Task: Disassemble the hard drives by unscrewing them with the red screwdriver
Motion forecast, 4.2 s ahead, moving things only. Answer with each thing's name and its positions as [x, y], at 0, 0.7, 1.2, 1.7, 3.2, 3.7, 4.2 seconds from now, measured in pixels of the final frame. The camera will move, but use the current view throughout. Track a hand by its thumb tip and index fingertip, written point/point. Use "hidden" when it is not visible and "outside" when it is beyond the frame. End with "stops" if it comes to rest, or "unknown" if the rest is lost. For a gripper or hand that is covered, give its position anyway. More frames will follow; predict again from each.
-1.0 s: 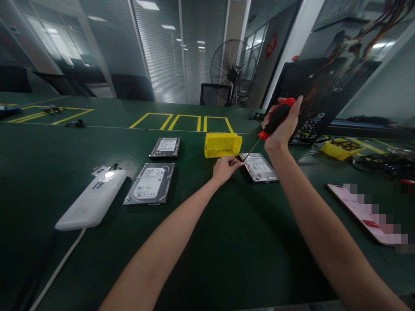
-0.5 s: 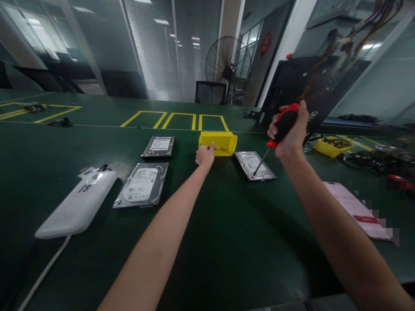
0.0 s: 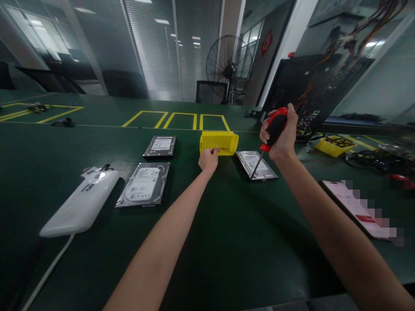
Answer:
red and black screwdriver: [267, 145] [269, 145] [266, 146] [265, 146] [277, 141] [273, 143] [242, 149]
left hand: [215, 148]/[217, 152] [224, 157]/[224, 165] [225, 157]/[225, 166] [227, 160]/[226, 168] [226, 151]/[227, 158] [223, 157]/[222, 172] [168, 196]/[149, 168]
right hand: [294, 104]/[269, 116] [296, 102]/[272, 115] [282, 103]/[272, 116] [279, 102]/[269, 116] [308, 98]/[294, 112] [289, 106]/[284, 116] [234, 153]/[243, 146]

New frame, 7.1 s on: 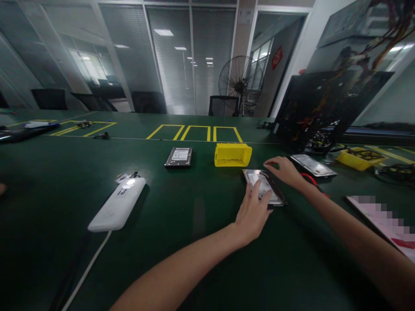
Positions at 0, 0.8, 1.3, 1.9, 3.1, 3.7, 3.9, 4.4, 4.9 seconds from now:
left hand: [269, 214]/[269, 193] [283, 238]/[262, 199] [285, 241]/[264, 204] [282, 238]/[264, 204] [281, 238]/[264, 205] [282, 239]/[264, 204] [284, 240]/[264, 204] unknown

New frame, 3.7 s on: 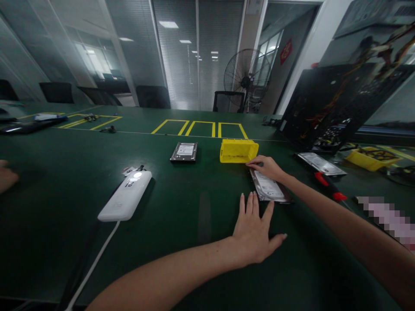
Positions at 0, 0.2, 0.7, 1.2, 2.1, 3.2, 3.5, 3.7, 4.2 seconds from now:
right hand: [248, 166]/[244, 165] [248, 165]/[244, 164] [245, 162]/[243, 163] [247, 166]/[246, 168] [237, 156]/[239, 157] [254, 178]/[252, 180] [256, 178]/[250, 178] [253, 180]/[249, 176] [252, 178]/[250, 177]

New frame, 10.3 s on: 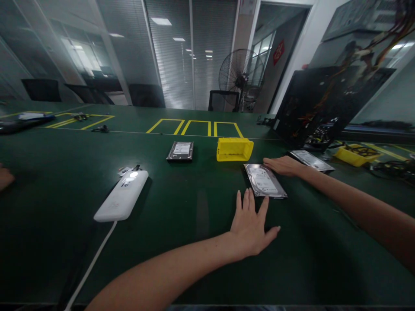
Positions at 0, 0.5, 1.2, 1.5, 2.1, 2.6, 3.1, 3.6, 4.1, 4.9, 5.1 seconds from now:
red and black screwdriver: [326, 189] [326, 189] [326, 189] [326, 189] [326, 189] [326, 189] [326, 189] [326, 189] [326, 189] [326, 189] [323, 180]
right hand: [264, 167]/[265, 168] [264, 167]/[262, 164] [264, 167]/[264, 166] [264, 167]/[265, 167] [231, 156]/[234, 154] [271, 168]/[277, 173] [271, 176]/[274, 179] [273, 179]/[274, 178] [272, 178]/[274, 179] [273, 178]/[274, 180] [281, 179]/[273, 179]

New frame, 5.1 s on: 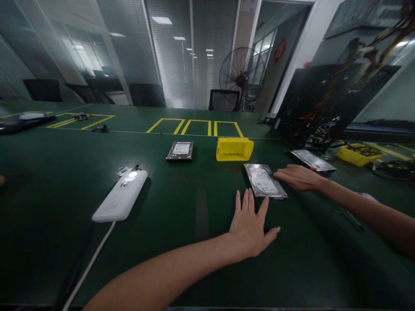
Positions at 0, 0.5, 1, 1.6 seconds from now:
red and black screwdriver: [321, 179] [319, 166] [317, 156] [297, 150]
right hand: [281, 180]/[273, 179] [299, 169]/[306, 163] [311, 136]/[313, 133] [313, 119]/[321, 126]

